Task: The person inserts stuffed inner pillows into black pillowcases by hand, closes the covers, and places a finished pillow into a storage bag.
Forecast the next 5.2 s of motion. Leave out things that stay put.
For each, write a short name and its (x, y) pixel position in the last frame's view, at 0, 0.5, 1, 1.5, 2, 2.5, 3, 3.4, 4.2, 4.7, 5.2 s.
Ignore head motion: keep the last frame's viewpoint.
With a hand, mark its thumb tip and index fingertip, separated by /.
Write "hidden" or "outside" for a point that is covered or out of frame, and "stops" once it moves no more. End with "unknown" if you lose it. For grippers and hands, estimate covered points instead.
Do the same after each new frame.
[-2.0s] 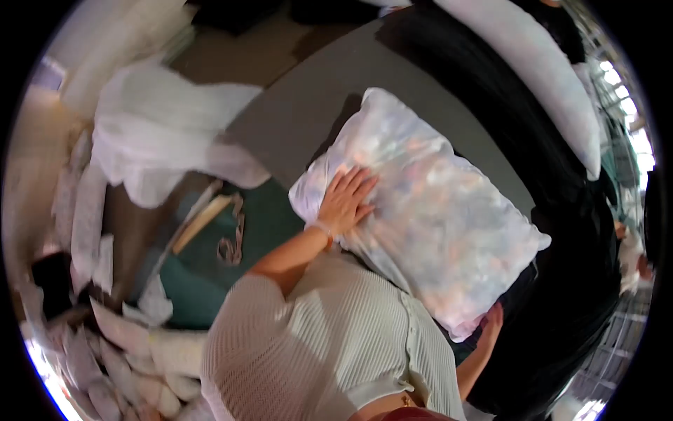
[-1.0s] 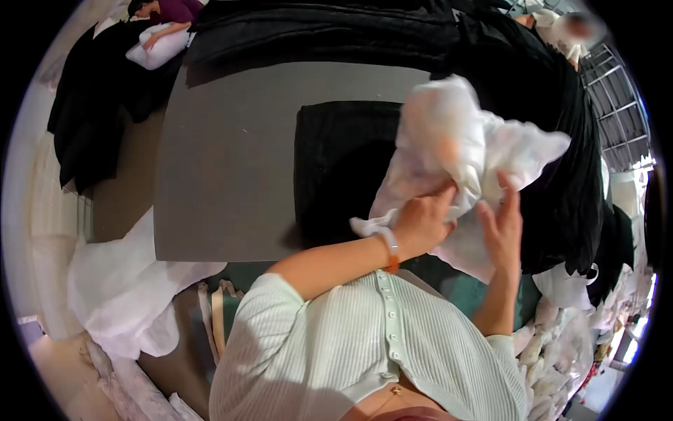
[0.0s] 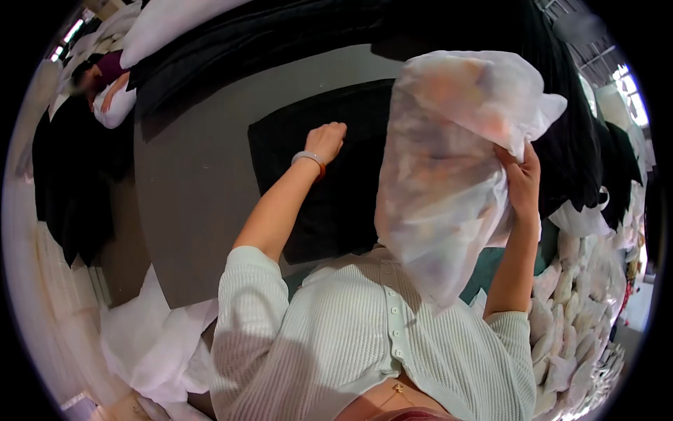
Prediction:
white stuffed inner pillow: (457, 168) (441, 188) (388, 169) (392, 151) (428, 134) (423, 149) (410, 169) (403, 180) (376, 154) (365, 160) (370, 173)
black plush pillowcase: (347, 174) (347, 174) (312, 173) (437, 122) (439, 130) (452, 129) (456, 93) (376, 106) (386, 95) (374, 102) (351, 113)
left hand: (340, 138)/(339, 136) (342, 125)/(343, 117) (334, 79)/(336, 78) (346, 71)/(366, 58) (406, 47)/(399, 44) (421, 71)/(420, 67) (453, 84)/(453, 78) (450, 124)/(452, 121) (318, 107)/(306, 110) (293, 139)/(289, 136) (310, 140)/(308, 135)
right hand: (501, 151)/(499, 130) (486, 177)/(489, 158) (391, 159)/(393, 139) (375, 148)/(387, 131) (414, 136)/(427, 112) (437, 118)/(454, 89) (433, 101)/(446, 90) (423, 93)/(424, 87) (400, 136)/(394, 117) (317, 136)/(325, 119) (312, 128)/(314, 122)

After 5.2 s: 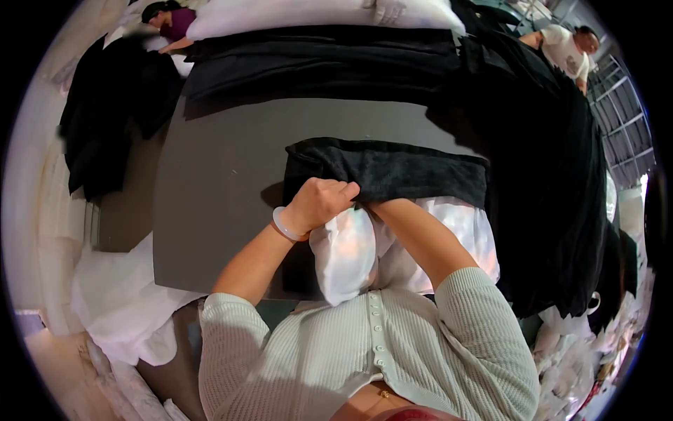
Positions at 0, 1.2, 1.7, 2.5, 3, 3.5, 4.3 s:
white stuffed inner pillow: (387, 237) (385, 236) (394, 222) (371, 199) (363, 201) (371, 199) (371, 228)
black plush pillowcase: (389, 177) (419, 183) (490, 194) (433, 249) (467, 258) (495, 248) (469, 203)
left hand: (347, 199)/(347, 195) (331, 207)/(328, 197) (467, 298)/(501, 276) (460, 197)/(472, 177) (462, 221)/(473, 219) (458, 257)/(464, 257) (385, 316)/(385, 321)
right hand: (350, 177)/(353, 172) (497, 265)/(504, 257) (499, 269)/(493, 263) (433, 233)/(435, 222) (462, 256)/(463, 248) (472, 264)/(473, 258) (467, 276)/(468, 268)

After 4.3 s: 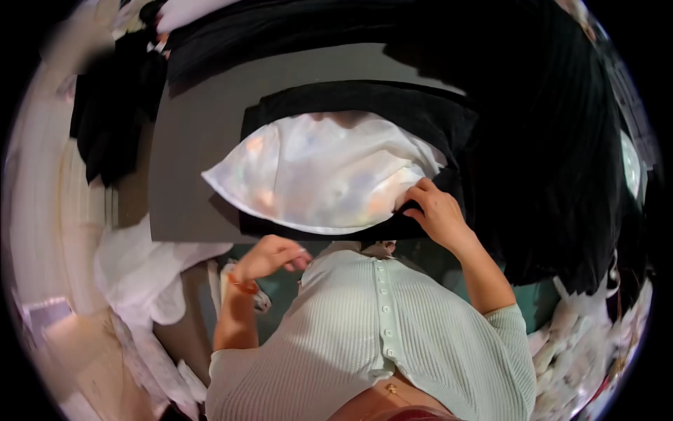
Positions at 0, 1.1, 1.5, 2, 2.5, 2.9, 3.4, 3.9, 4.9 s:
white stuffed inner pillow: (331, 171) (310, 146) (303, 149) (316, 154) (313, 152) (315, 162) (343, 168) stops
black plush pillowcase: (368, 111) (306, 214) (249, 209) (204, 150) (204, 148) (208, 148) (250, 176) (298, 183) (289, 174)
left hand: (301, 250)/(307, 259) (281, 194)/(278, 180) (258, 208)/(253, 194) (234, 225)/(230, 211) (216, 198)/(211, 189) (231, 199)/(223, 191) (238, 164)/(232, 158) (326, 206)/(322, 191) (258, 172)/(251, 164)
right hand: (410, 213)/(409, 202) (324, 198)/(304, 174) (280, 202)/(247, 181) (260, 211)/(257, 209) (255, 200)/(250, 197) (260, 206)/(254, 203) (291, 163)/(280, 158) (359, 215)/(365, 198) (286, 124)/(277, 107)

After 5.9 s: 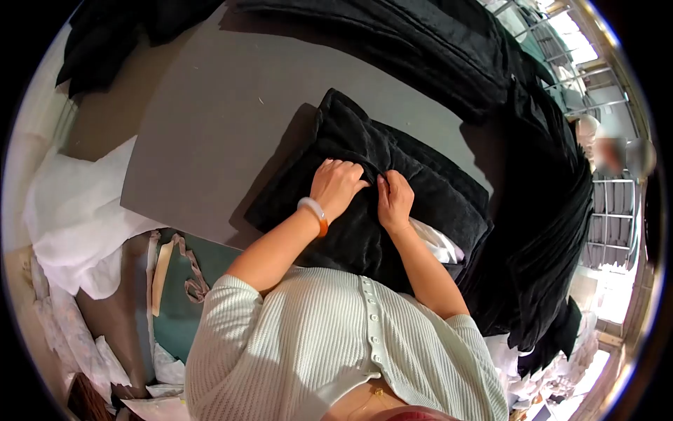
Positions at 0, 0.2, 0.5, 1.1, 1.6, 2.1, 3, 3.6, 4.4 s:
black plush pillowcase: (373, 195) (376, 200) (380, 205) (406, 214) (409, 220) (414, 226) (420, 222) (452, 255) (464, 259)
left hand: (362, 183)/(354, 178) (343, 171)/(341, 167) (335, 162)/(328, 156) (368, 178)/(364, 177) (374, 186)/(369, 184) (371, 189)/(372, 185) (348, 163)/(351, 159) (462, 267)/(477, 263) (473, 251)/(480, 249)
right hand: (378, 176)/(384, 180) (381, 175)/(388, 181) (383, 177)/(390, 182) (388, 176)/(394, 180) (388, 199)/(396, 191) (365, 187)/(372, 186) (451, 245)/(452, 251) (467, 273)/(468, 271) (467, 269)/(472, 268)

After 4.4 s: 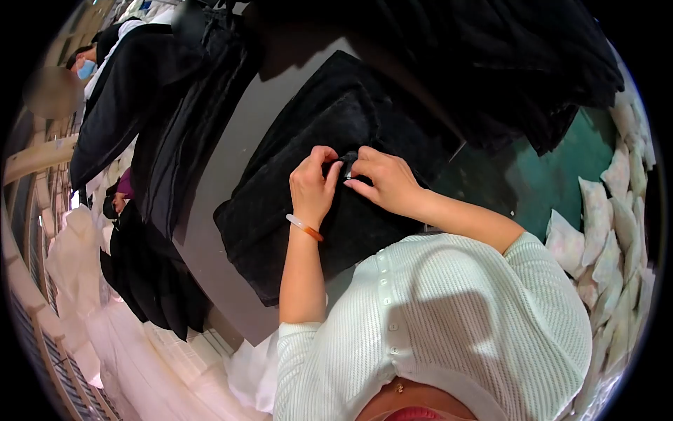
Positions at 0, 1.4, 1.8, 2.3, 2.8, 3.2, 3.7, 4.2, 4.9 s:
black plush pillowcase: (321, 198) (330, 195) (328, 195) (328, 201) (337, 198) (338, 198) (335, 198) (337, 198) (308, 210)
left hand: (336, 161)/(330, 155) (358, 154)/(356, 150) (359, 159)/(363, 160) (341, 178)/(351, 170) (355, 171)/(357, 167) (345, 173)/(358, 166) (358, 172)/(360, 167) (372, 168)/(381, 162) (275, 227)/(274, 216)
right hand: (352, 184)/(358, 172) (370, 163)/(377, 159) (375, 163)/(378, 161) (375, 174)/(378, 169) (356, 237)/(358, 213) (356, 238)/(356, 217) (345, 257)/(327, 234) (355, 265)/(328, 245) (367, 204)/(350, 187)

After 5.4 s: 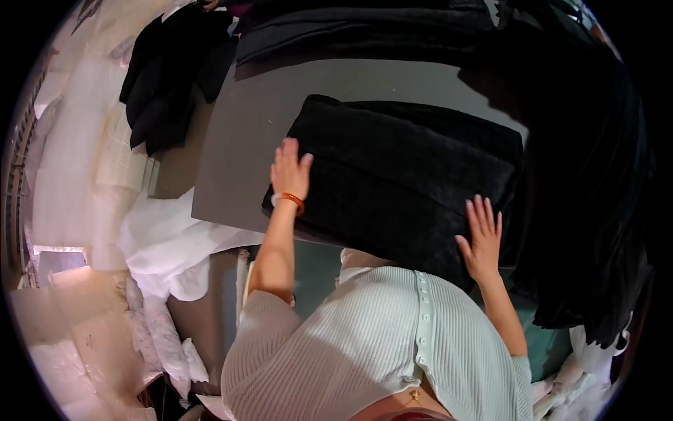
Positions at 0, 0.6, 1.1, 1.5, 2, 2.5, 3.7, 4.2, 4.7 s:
black plush pillowcase: (391, 192) (389, 152) (398, 134) (400, 167) (396, 188) stops
left hand: (309, 156)/(290, 140) (226, 142)/(237, 125) (272, 129)/(276, 135) (267, 171)/(270, 176) (280, 151)/(278, 158) (360, 167)/(352, 134) (342, 150)/(331, 120) (382, 162)/(382, 135) (384, 137)/(379, 112)
right hand: (458, 236)/(471, 202) (545, 214)/(540, 212) (496, 167)/(499, 174) (509, 215)/(506, 214) (501, 183)/(498, 196) (420, 175)/(431, 145) (407, 197)/(421, 158) (387, 195)/(389, 165) (463, 143)/(483, 132)

